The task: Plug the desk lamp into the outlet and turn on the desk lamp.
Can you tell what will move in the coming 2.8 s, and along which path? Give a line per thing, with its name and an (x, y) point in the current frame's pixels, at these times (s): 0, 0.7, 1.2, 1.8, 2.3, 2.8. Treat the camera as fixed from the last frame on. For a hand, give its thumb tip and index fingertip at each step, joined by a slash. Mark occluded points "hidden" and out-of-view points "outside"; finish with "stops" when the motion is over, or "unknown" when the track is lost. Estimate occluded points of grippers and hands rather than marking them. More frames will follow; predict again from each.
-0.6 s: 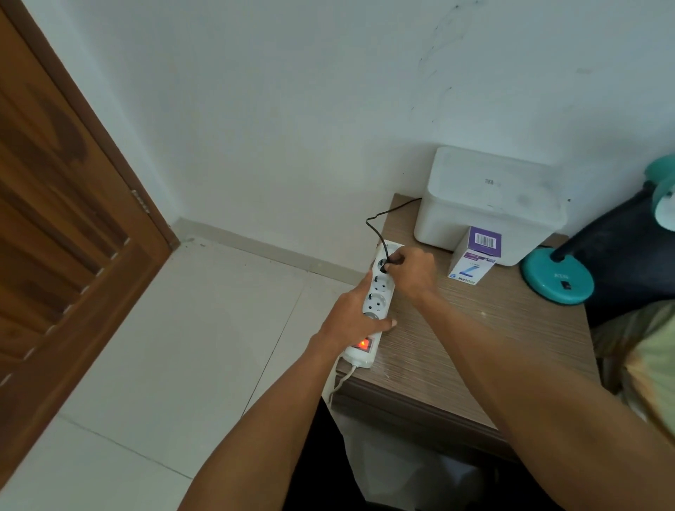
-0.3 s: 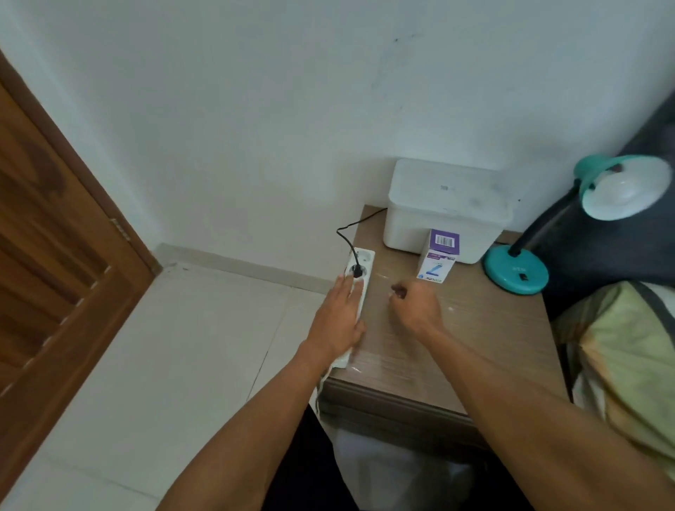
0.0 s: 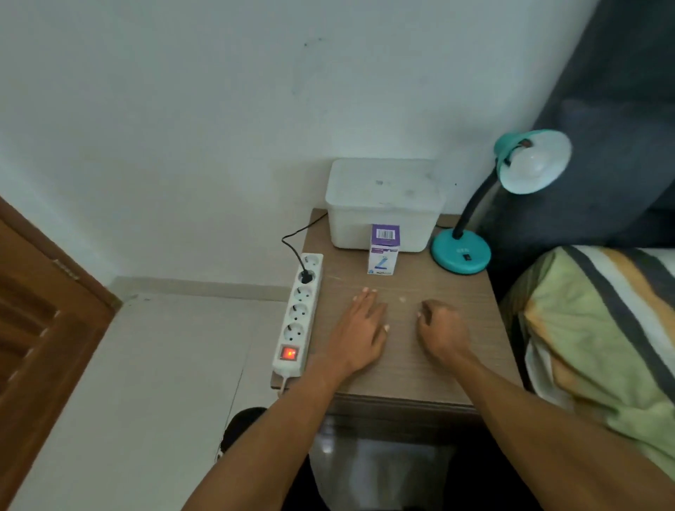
left hand: (388, 323)/(384, 297) (455, 272)/(449, 250) stops
right hand: (421, 313)/(424, 305) (473, 278)/(474, 256) (467, 275)/(474, 258) stops

